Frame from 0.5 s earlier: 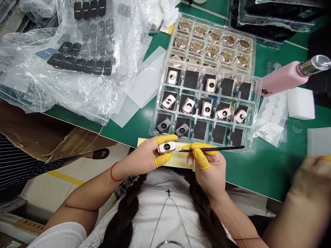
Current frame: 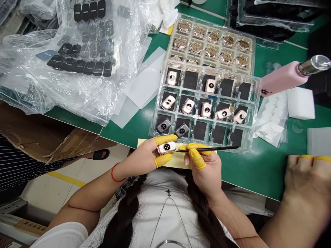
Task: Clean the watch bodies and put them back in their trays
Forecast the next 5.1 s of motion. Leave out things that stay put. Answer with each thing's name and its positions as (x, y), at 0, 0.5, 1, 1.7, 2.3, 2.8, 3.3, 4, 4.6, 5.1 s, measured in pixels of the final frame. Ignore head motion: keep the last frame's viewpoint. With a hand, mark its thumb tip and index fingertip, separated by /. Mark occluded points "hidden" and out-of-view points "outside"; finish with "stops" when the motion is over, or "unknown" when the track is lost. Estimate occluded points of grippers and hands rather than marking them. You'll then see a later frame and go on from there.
rose-gold watch body: (167, 147) (167, 147) (162, 145) (193, 79) (192, 81) stops
rose-gold watch body: (172, 78) (172, 78) (172, 78) (176, 72) (180, 65) (174, 149) (174, 152) stops
black tweezers: (208, 149) (208, 149) (226, 149) (222, 151) (227, 152) (215, 153) (217, 155) (216, 155) (216, 155) (225, 154)
left hand: (171, 156)/(178, 139) (172, 156)/(178, 138) (170, 148)/(173, 137) (198, 68)/(200, 70) (185, 76)/(184, 65) (178, 159)/(184, 143) stops
right hand: (190, 150)/(189, 147) (189, 150)/(188, 147) (212, 145)/(208, 143) (214, 150)/(208, 148) (214, 152)/(207, 156) (196, 156)/(198, 163) (198, 157)/(198, 164) (198, 157)/(198, 165) (198, 157)/(197, 165) (208, 155)/(205, 162)

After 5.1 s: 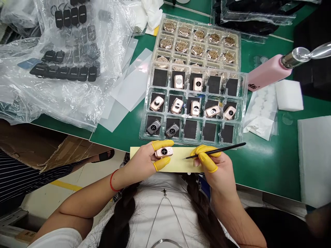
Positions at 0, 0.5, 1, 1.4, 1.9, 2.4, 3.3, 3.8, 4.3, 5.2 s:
rose-gold watch body: (164, 152) (165, 153) (165, 153) (165, 154) (165, 154) (155, 77) (157, 76) stops
black tweezers: (215, 151) (204, 149) (204, 148) (205, 149) (203, 149) (220, 150) (270, 132) (250, 148) stops
yellow backing sheet: (175, 161) (175, 161) (175, 161) (175, 161) (175, 161) (175, 161) (172, 159) outside (136, 47) (135, 54)
white cleaning wipe: (260, 126) (260, 126) (260, 126) (260, 126) (260, 126) (260, 126) (260, 126) (255, 125) (315, 42) (208, 65)
left hand: (170, 159)/(174, 144) (170, 162)/(173, 145) (170, 162)/(174, 146) (170, 162)/(175, 146) (169, 161)/(175, 147) (154, 82)/(157, 73) (137, 164)/(152, 159) (58, 65)/outside (144, 72)/(143, 60) (158, 78)/(153, 63)
right hand: (197, 153)/(195, 160) (184, 151)/(184, 159) (183, 152)/(185, 161) (184, 153)/(184, 160) (183, 154)/(185, 161) (216, 152)/(209, 146) (322, 200)/(301, 180) (254, 122)/(253, 118) (321, 55)/(302, 57) (160, 84)/(158, 84)

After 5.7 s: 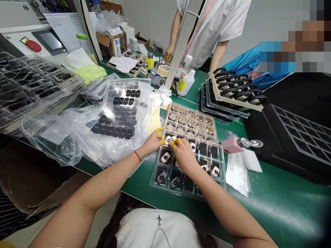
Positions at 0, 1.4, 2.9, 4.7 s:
white cleaning wipe: (174, 138) (199, 146) (194, 164) (203, 171)
right hand: (174, 148)/(172, 146) (203, 154)/(197, 150) (199, 175)/(191, 175) (208, 179)/(203, 180)

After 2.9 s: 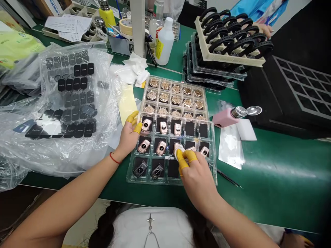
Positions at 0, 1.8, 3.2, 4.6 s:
white cleaning wipe: (178, 149) (191, 153) (169, 167) (238, 166)
clear plastic tray of watch bodies: (174, 148) (173, 148) (175, 146) (175, 132)
left hand: (142, 123)/(139, 111) (143, 122)/(139, 110) (142, 122)/(139, 111) (140, 106)/(139, 95)
right hand: (185, 162)/(177, 163) (197, 161)/(192, 163) (176, 172)/(171, 170) (235, 163)/(232, 162)

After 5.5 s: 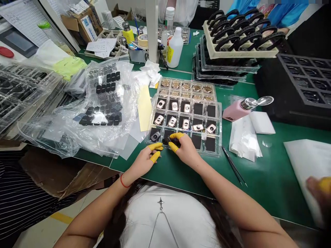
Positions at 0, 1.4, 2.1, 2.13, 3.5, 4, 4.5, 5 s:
white cleaning wipe: hidden hidden (168, 161) (168, 167) (166, 162) (154, 166) (163, 166) (163, 166)
dark grey watch body: (166, 141) (185, 166) (168, 183) (168, 183) (161, 178) (138, 175) (75, 166) (60, 161)
left hand: (159, 153)/(162, 145) (192, 178)/(197, 157) (175, 191)/(179, 170) (174, 192)/(178, 170) (165, 198)/(172, 164) (144, 198)/(148, 161) (75, 179)/(81, 150) (61, 165)/(66, 146)
right hand: (171, 142)/(169, 139) (239, 161)/(230, 156) (175, 181)/(165, 183) (175, 181)/(164, 183) (172, 167)/(167, 168) (151, 171)/(146, 173) (111, 133)/(109, 125) (110, 123)/(110, 125)

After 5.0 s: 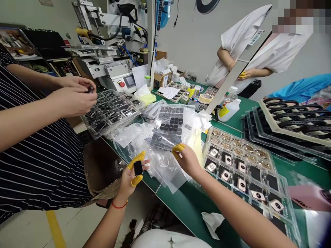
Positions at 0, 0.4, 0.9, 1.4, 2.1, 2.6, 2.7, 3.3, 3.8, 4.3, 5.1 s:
dark grey watch body: (138, 168) (130, 152) (187, 173) (196, 186) (204, 207) (200, 195) (209, 205) (219, 223) (219, 225) stops
clear sheet of black screen films: (164, 143) (165, 150) (213, 233) (221, 195) (230, 230) (219, 222) (225, 232) outside outside stops
black screen film with white logo: hidden hidden hidden hidden (253, 225) (260, 221) (260, 231) (236, 231) (233, 232) stops
left hand: (142, 173)/(142, 156) (135, 156)/(134, 144) (189, 189)/(197, 169) (202, 199)/(199, 173) (208, 222)/(212, 192) (210, 217)/(207, 183) (218, 227)/(214, 191) outside/(225, 207) outside/(225, 209) outside/(226, 211) outside/(226, 209)
right hand: (174, 151)/(173, 153) (187, 158)/(181, 156) (300, 177)/(274, 181) (264, 207)/(265, 185) (260, 215)/(249, 207) (263, 215)/(265, 220) (259, 213)/(260, 221) (237, 217)/(237, 223) (235, 219)/(234, 226) stops

